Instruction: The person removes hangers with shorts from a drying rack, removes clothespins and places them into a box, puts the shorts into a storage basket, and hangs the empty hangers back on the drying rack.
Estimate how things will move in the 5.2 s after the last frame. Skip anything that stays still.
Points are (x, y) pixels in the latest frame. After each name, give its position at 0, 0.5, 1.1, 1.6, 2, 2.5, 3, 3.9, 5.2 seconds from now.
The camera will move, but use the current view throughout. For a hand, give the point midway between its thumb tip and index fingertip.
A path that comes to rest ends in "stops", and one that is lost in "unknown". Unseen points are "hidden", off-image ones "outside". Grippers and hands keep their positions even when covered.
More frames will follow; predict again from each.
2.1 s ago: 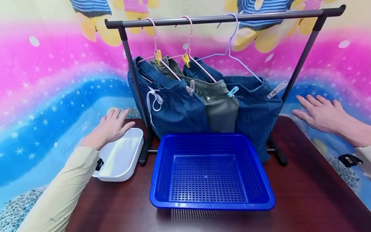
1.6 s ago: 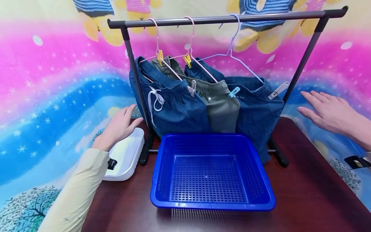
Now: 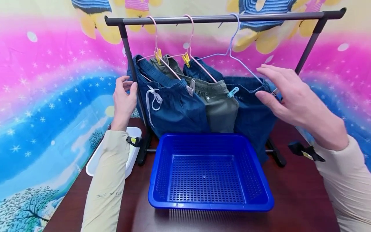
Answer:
blue shorts with white drawstring: (172, 108) (172, 108) (172, 108) (172, 108) (172, 108) (172, 108) (172, 108) (177, 100) (192, 95)
pink wire hanger: (157, 53) (157, 53) (157, 53) (157, 53) (157, 53) (156, 53) (157, 53) (164, 47) (190, 33)
white-gray clothespin: (191, 88) (191, 88) (191, 88) (191, 88) (191, 88) (191, 86) (191, 85) (206, 75) (245, 73)
right hand: (258, 83) (233, 88) (205, 102) (192, 96) (195, 91) (193, 95) (196, 94) (210, 88) (245, 85)

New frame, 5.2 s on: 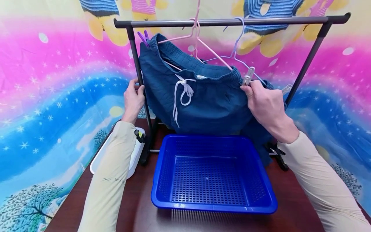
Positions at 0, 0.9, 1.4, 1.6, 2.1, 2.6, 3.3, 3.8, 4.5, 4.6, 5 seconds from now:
blue shorts with white drawstring: (196, 97) (210, 107) (215, 113) (216, 115) (214, 121) (216, 124) (211, 132) (209, 137) (207, 142) (208, 142) (207, 146)
pink wire hanger: (195, 37) (214, 55) (221, 66) (224, 69) (223, 77) (226, 78) (219, 89) (211, 97) (207, 103) (208, 103) (207, 106)
purple clothespin: (144, 39) (154, 57) (158, 69) (160, 71) (160, 77) (165, 79) (159, 93) (156, 105) (155, 117) (156, 117) (156, 120)
white-gray clothespin: (248, 76) (273, 88) (283, 98) (287, 103) (285, 110) (286, 114) (280, 119) (272, 122) (266, 122) (266, 122) (262, 126)
left hand: (143, 82) (143, 82) (143, 82) (142, 83) (137, 86) (140, 93) (145, 103) (146, 106) (152, 107) (153, 108) (156, 111)
right hand: (248, 87) (275, 100) (285, 108) (288, 112) (286, 118) (287, 124) (280, 131) (272, 134) (268, 136) (267, 136) (265, 140)

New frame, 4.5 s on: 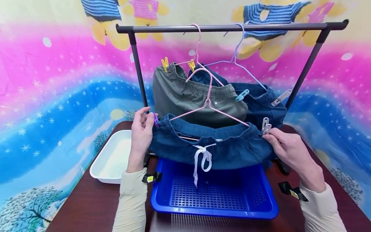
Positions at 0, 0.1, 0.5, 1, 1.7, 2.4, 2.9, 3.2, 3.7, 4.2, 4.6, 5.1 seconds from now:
pink wire hanger: (208, 106) (208, 106) (208, 109) (209, 111) (212, 115) stops
purple clothespin: (156, 120) (157, 120) (156, 123) (155, 125) (156, 129) (154, 138) (152, 134) (150, 134) (147, 133) (138, 128) (138, 125) (131, 116)
left hand: (152, 110) (154, 111) (157, 115) (156, 118) (157, 125) (153, 136) (150, 134) (147, 133) (143, 133) (134, 129) (135, 126) (130, 117)
right hand: (268, 140) (267, 140) (265, 144) (267, 142) (270, 142) (274, 138) (272, 138) (272, 137) (272, 137) (275, 137) stops

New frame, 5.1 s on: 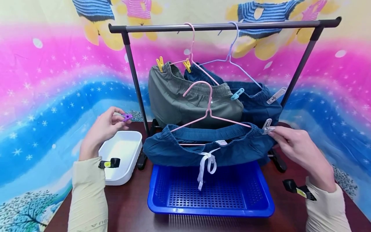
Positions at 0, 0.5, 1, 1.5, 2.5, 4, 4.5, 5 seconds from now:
purple clothespin: (127, 117) (127, 116) (129, 122) (127, 131) (129, 141) (127, 146) stops
left hand: (126, 118) (126, 117) (128, 125) (126, 134) (128, 144) (138, 130) (150, 125) (161, 122)

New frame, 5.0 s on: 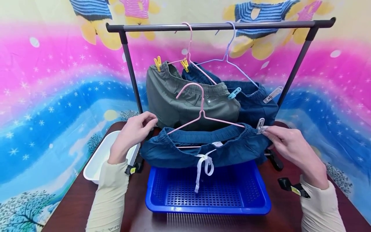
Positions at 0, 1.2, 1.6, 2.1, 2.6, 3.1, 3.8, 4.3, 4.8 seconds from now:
blue shorts with white drawstring: (203, 150) (204, 151) (203, 152) (203, 153) (203, 155) (212, 155) stops
pink wire hanger: (202, 117) (200, 118) (198, 119) (198, 119) (196, 119) (195, 121) stops
left hand: (159, 121) (179, 125) (198, 125) (219, 122) (239, 119) (256, 123) (260, 126) stops

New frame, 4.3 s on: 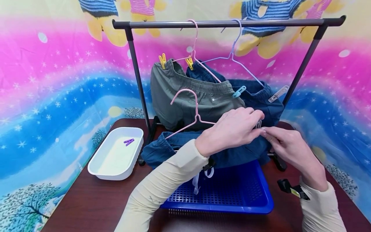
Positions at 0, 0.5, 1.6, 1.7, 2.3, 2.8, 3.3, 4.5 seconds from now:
blue shorts with white drawstring: (216, 157) (216, 156) (216, 155) (216, 155) (214, 155) (217, 158) (211, 154) (206, 152)
white-gray clothespin: (259, 125) (260, 126) (259, 126) (259, 126) (254, 120) (245, 130) (224, 134) (166, 120)
left hand: (265, 126) (263, 126) (262, 122) (262, 122) (256, 120) (242, 130) (218, 137) (159, 126)

